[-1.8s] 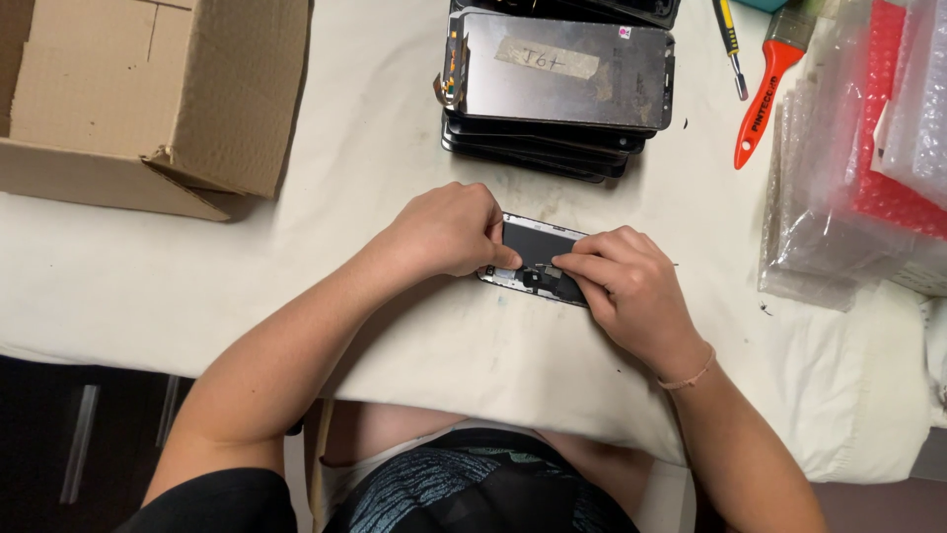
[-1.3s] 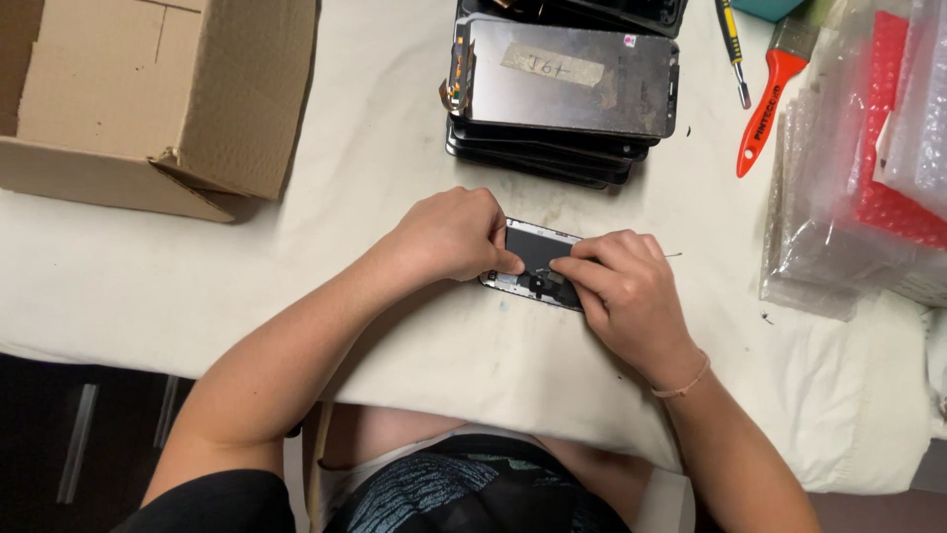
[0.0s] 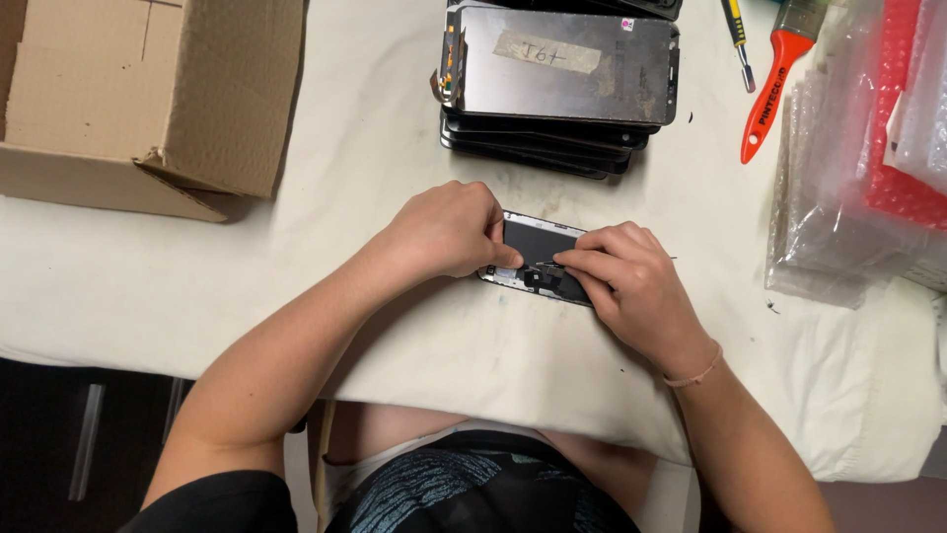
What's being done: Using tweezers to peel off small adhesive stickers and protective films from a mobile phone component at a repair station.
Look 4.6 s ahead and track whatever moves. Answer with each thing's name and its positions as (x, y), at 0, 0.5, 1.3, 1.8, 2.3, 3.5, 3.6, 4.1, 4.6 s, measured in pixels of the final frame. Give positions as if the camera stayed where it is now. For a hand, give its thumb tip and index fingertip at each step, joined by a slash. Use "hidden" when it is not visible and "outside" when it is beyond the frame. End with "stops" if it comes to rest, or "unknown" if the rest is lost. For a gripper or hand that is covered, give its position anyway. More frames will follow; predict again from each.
silver tweezers: hidden hidden hidden hidden hidden (460, 235) (455, 240) (406, 242) (406, 242)
black curved tweezers: (559, 265) (559, 267) (586, 272) (583, 264) (591, 301) (619, 268) (613, 270) (612, 279) (625, 290)
left hand: (509, 258)/(492, 262) (509, 260)/(490, 264) (509, 265)/(486, 262) (530, 267)/(502, 262) (519, 272)/(488, 269) (462, 234)/(436, 229) (456, 240)/(437, 227) (497, 283)/(503, 243) (509, 279)/(517, 246)
right hand: (571, 262)/(563, 264) (568, 264)/(563, 266) (556, 288)/(562, 255) (556, 276)/(563, 247) (579, 289)/(566, 293) (603, 269)/(590, 235) (594, 271)/(585, 250) (576, 274)/(572, 263) (573, 291)/(567, 293)

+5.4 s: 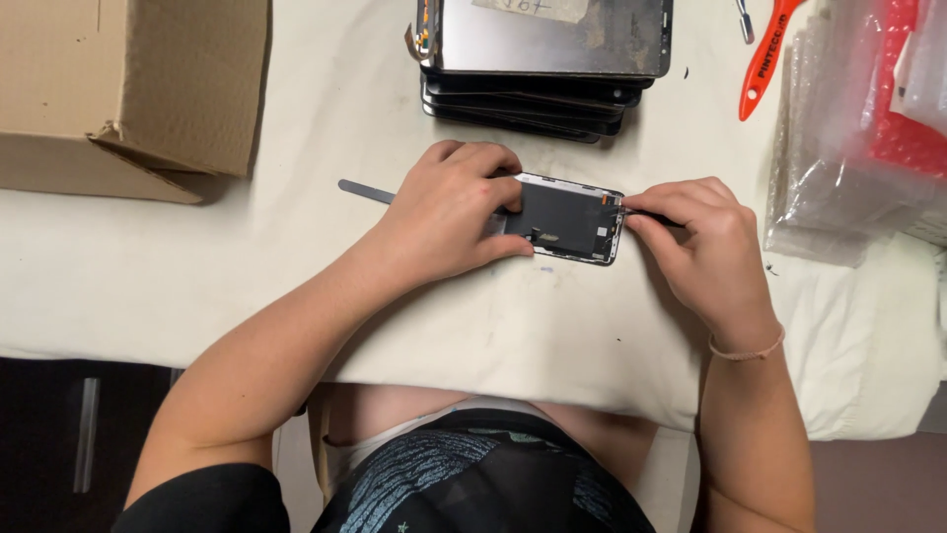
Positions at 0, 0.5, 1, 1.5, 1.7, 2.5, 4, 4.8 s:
phone screen assembly with black back and flex cable: (547, 218) (551, 218) (559, 248) (565, 268) (572, 262) (575, 253) stops
black curved tweezers: (660, 218) (671, 219) (682, 212) (674, 229) (669, 223) (660, 209) (673, 202) (670, 208)
left hand: (522, 249)/(509, 211) (519, 229)/(540, 171) (558, 314)/(524, 210) (515, 342)/(568, 216) (540, 344)/(571, 212) (554, 334)/(566, 204) (546, 337)/(606, 197) (548, 339)/(595, 186)

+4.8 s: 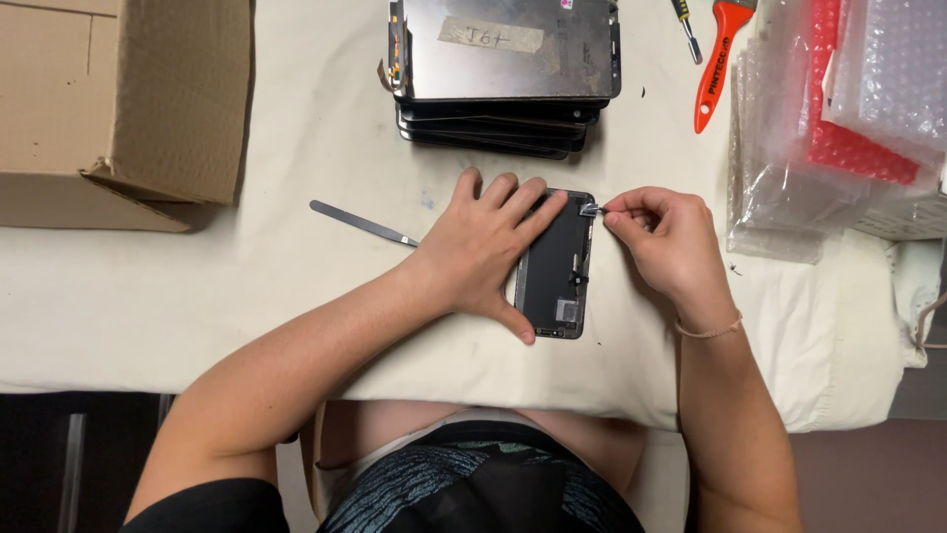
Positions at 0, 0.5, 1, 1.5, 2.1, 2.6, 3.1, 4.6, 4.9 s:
silver tweezers: (370, 227) (370, 227) (370, 227) (370, 227) (370, 227) (395, 237) (444, 207) (512, 223) (514, 223)
left hand: (529, 346)/(564, 199) (529, 348)/(556, 195) (528, 349)/(571, 211) (531, 346)/(562, 208) (570, 327)/(565, 209) (415, 274)/(427, 209) (446, 215)/(445, 209) (502, 223)/(502, 225) (502, 224)/(502, 226)
right hand: (609, 221)/(608, 215) (612, 223)/(611, 218) (589, 213)/(592, 203) (598, 222)/(603, 205) (603, 223)/(606, 208) (613, 224)/(609, 205) (606, 224)/(601, 209) (593, 220)/(582, 219) (593, 216)/(583, 217)

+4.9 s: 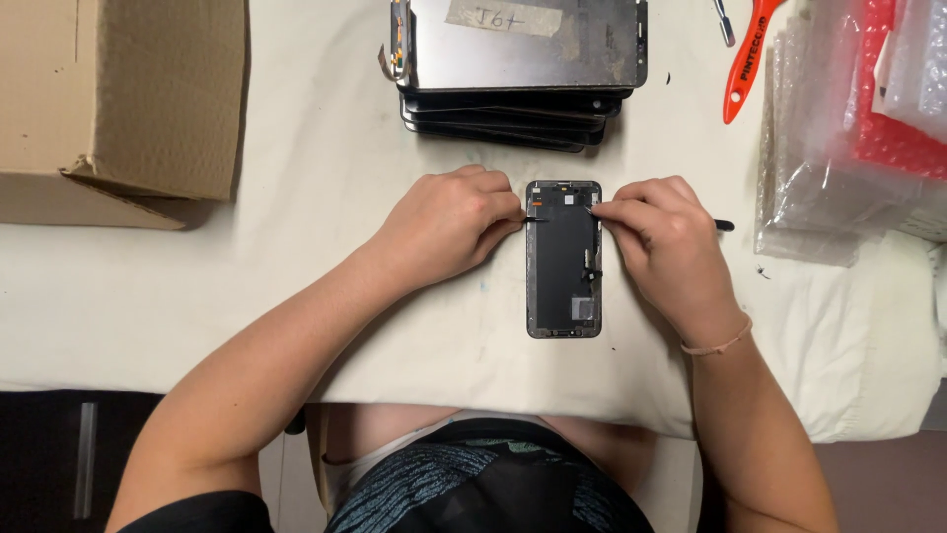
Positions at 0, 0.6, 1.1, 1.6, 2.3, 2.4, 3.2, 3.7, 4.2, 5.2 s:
phone screen assembly with black back and flex cable: (564, 259) (569, 253) (571, 251) (571, 251) (570, 250) (571, 249) (571, 248) (575, 253) (544, 280) (545, 278)
silver tweezers: (525, 219) (523, 221) (524, 221) (526, 222) (547, 294) (549, 293) (551, 291) (473, 249) (376, 170) (376, 170)
black curved tweezers: (651, 219) (651, 216) (626, 221) (620, 216) (656, 323) (651, 326) (646, 320) (696, 286) (720, 288) (720, 288)
left hand: (512, 219)/(512, 222) (512, 220)/(509, 225) (511, 220)/(510, 225) (511, 222)/(511, 224) (541, 289)/(536, 296) (543, 287)/(538, 294) (544, 288)/(539, 292) (471, 258)/(472, 249) (485, 293)/(521, 201) (484, 311)/(493, 222)
right hand: (610, 211)/(599, 212) (605, 205)/(594, 201) (581, 215)/(573, 208) (567, 206)/(559, 204) (617, 326)/(610, 322) (616, 328)/(606, 323) (607, 321)/(603, 320) (673, 280)/(680, 258) (588, 331)/(569, 252) outside

